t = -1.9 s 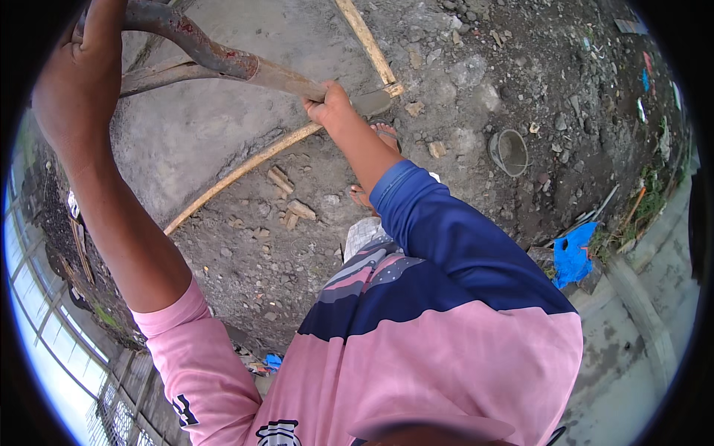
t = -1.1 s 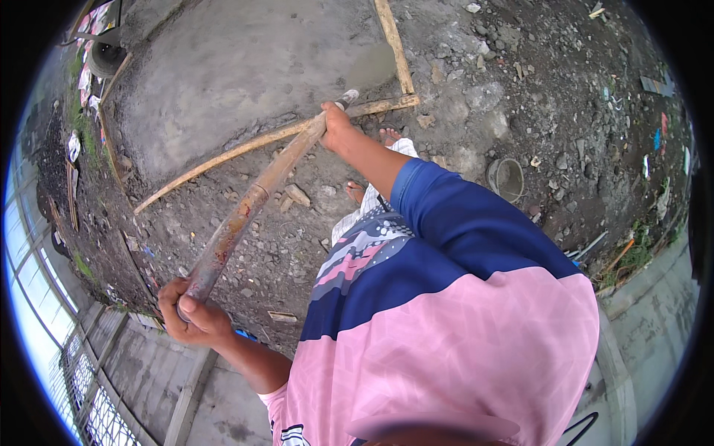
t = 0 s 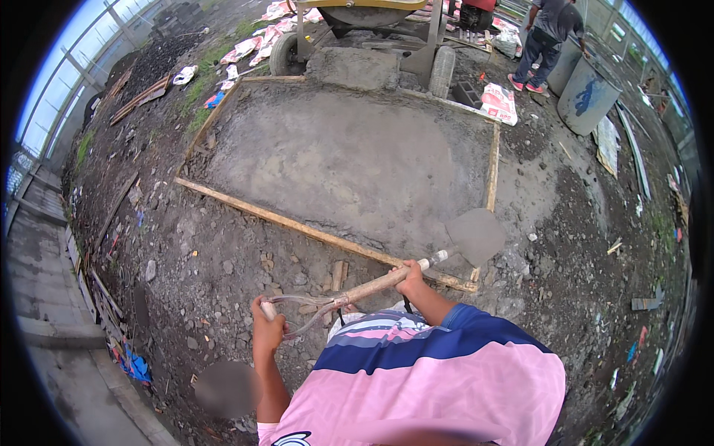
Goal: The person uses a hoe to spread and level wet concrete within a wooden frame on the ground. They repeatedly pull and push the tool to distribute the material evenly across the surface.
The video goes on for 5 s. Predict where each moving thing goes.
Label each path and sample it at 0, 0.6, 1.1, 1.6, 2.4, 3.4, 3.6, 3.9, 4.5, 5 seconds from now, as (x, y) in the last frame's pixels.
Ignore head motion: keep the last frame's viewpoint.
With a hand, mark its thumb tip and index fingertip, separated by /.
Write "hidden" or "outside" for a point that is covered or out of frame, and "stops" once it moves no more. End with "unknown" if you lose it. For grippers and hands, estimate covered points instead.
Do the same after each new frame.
wooden-handled shovel: (379, 284) (313, 280) (284, 238) (299, 224) (375, 230) (364, 224) (370, 222) (367, 249) (351, 277) (283, 230)
left hand: (280, 315)/(262, 296) (221, 299)/(208, 286) (206, 224)/(198, 215) (223, 197)/(216, 187) (301, 219)/(296, 207) (299, 187)/(293, 184) (313, 188)/(307, 184) (296, 222)/(291, 217) (268, 282)/(264, 280) (219, 222)/(216, 224)
right hand: (403, 260)/(402, 262) (336, 266)/(337, 268) (301, 234)/(299, 239) (319, 223)/(314, 228) (403, 232)/(402, 237) (380, 227)/(379, 231) (391, 228)/(391, 232) (392, 250)/(392, 253) (382, 263)/(382, 267) (303, 225)/(306, 234)

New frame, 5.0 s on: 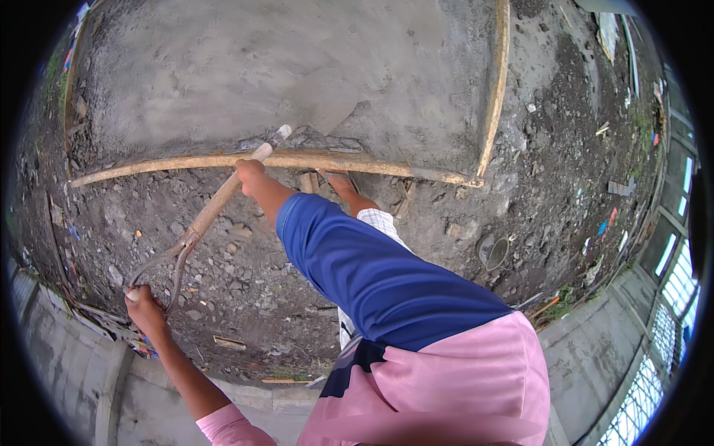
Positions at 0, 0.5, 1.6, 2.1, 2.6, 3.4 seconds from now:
wooden-handled shovel: (221, 198) (461, 194) (339, 63) (407, 164) (297, 311) (222, 359)
left hand: (147, 282)/(145, 285) (350, 242)/(340, 232) (273, 129)/(264, 137) (307, 234)/(300, 228) (276, 403)/(267, 402) (227, 360)/(227, 360)
right hand: (241, 160)/(248, 164) (508, 151)/(505, 157) (350, 38)/(355, 44) (429, 128)/(428, 132) (293, 248)/(293, 245) (412, 131)/(415, 136)

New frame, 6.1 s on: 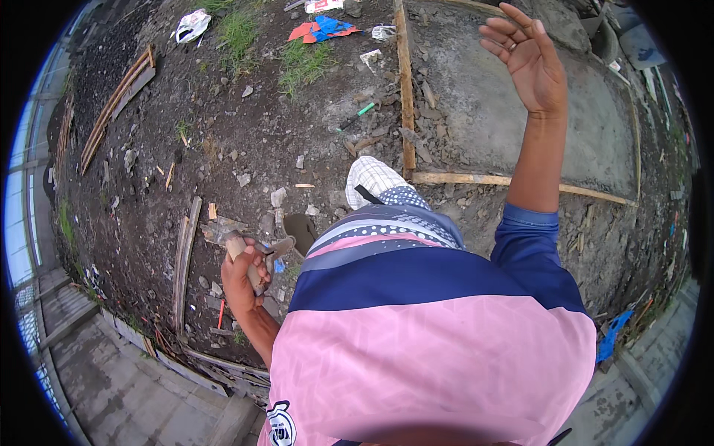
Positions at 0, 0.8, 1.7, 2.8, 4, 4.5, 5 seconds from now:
wooden-handled shovel: (274, 248) (312, 0) outside outside (435, 31) (410, 36) outside
left hand: (246, 248)/(248, 243) outside outside outside outside outside outside

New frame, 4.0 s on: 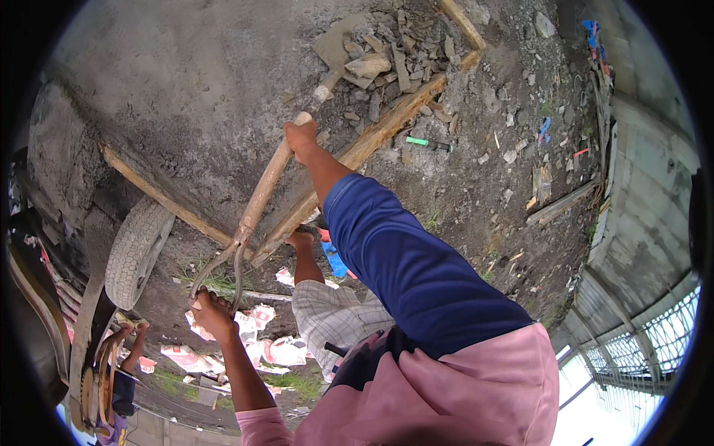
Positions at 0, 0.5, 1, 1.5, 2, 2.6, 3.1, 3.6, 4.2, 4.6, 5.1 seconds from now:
wooden-handled shovel: (271, 176) (411, 198) (194, 275) (305, 159) (463, 245) (205, 306) (223, 301) (203, 244) (284, 123) (395, 159) (279, 200)
left hand: (200, 290)/(201, 294) (275, 286)/(270, 284) (152, 383)/(158, 389) (214, 267)/(214, 270) (346, 301)/(336, 293) (172, 398)/(179, 402) (191, 395)/(195, 399) (191, 367)/(199, 373) (204, 236)/(207, 241) (288, 259)/(286, 258) (216, 319)/(218, 324)
right hand: (281, 125)/(301, 125) (463, 129)/(459, 131) (195, 235)/(205, 234) (321, 109)/(330, 115) (529, 187)/(525, 192) (207, 263)/(210, 265) (227, 248)/(229, 252) (199, 199)/(210, 197) (305, 72)/(304, 76) (423, 103)/(422, 107) (291, 140)/(295, 144)

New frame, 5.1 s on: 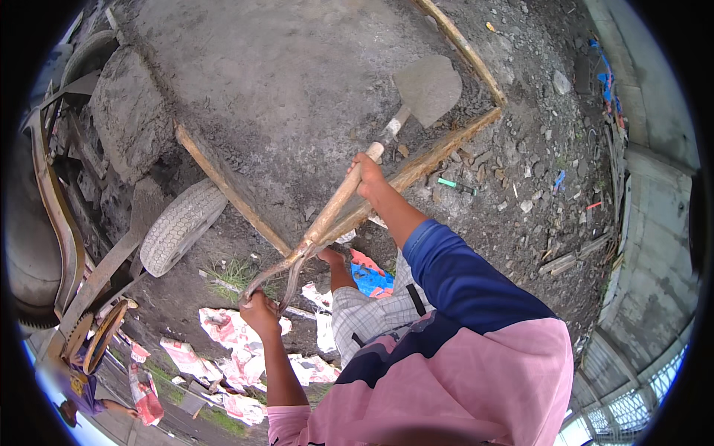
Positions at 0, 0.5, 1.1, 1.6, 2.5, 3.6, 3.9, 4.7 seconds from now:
wooden-handled shovel: (340, 198) (313, 157) (435, 173) (294, 214) (431, 181) (339, 116) (350, 89) (387, 111)
left hand: (259, 289)/(259, 294) (215, 206)/(215, 213) (316, 230)/(312, 231) (209, 298)/(213, 303) (321, 240)/(317, 241) (270, 189)/(269, 191) (273, 153)/(266, 161) (376, 220)/(366, 218)
right hand: (355, 157)/(357, 161) (332, 130)/(330, 138) (462, 140)/(461, 146) (313, 173)/(314, 178) (451, 149)/(451, 153) (347, 87)/(348, 92) (359, 66)/(360, 67) (378, 71)/(380, 74)

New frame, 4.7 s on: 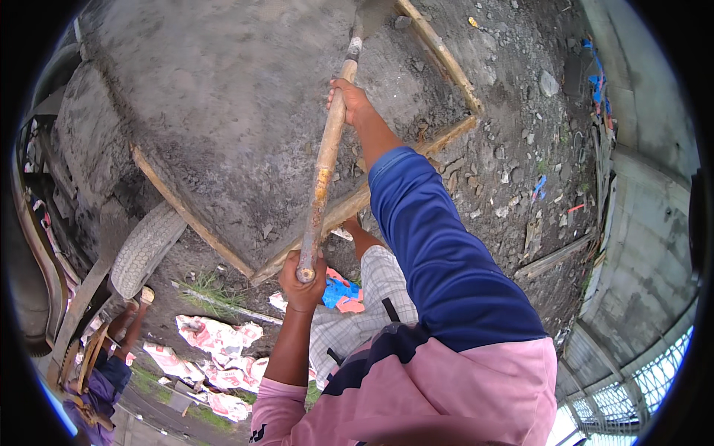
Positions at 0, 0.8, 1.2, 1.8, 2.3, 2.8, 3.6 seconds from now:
wooden-handled shovel: (331, 136) (267, 212) (337, 207) (497, 263) (443, 322) (424, 367) (414, 384)
left hand: (316, 264)/(305, 264) (210, 314)/(212, 321) (273, 295)/(274, 301) (383, 315)/(378, 311) (364, 395)/(355, 396) outside (406, 388)/(400, 389)
right hand: (328, 83)/(331, 86) (277, 167)/(278, 171) (343, 170)/(342, 174) (551, 225)/(540, 225) (487, 247)/(478, 257) (411, 281)/(405, 288) (520, 253)/(517, 256)

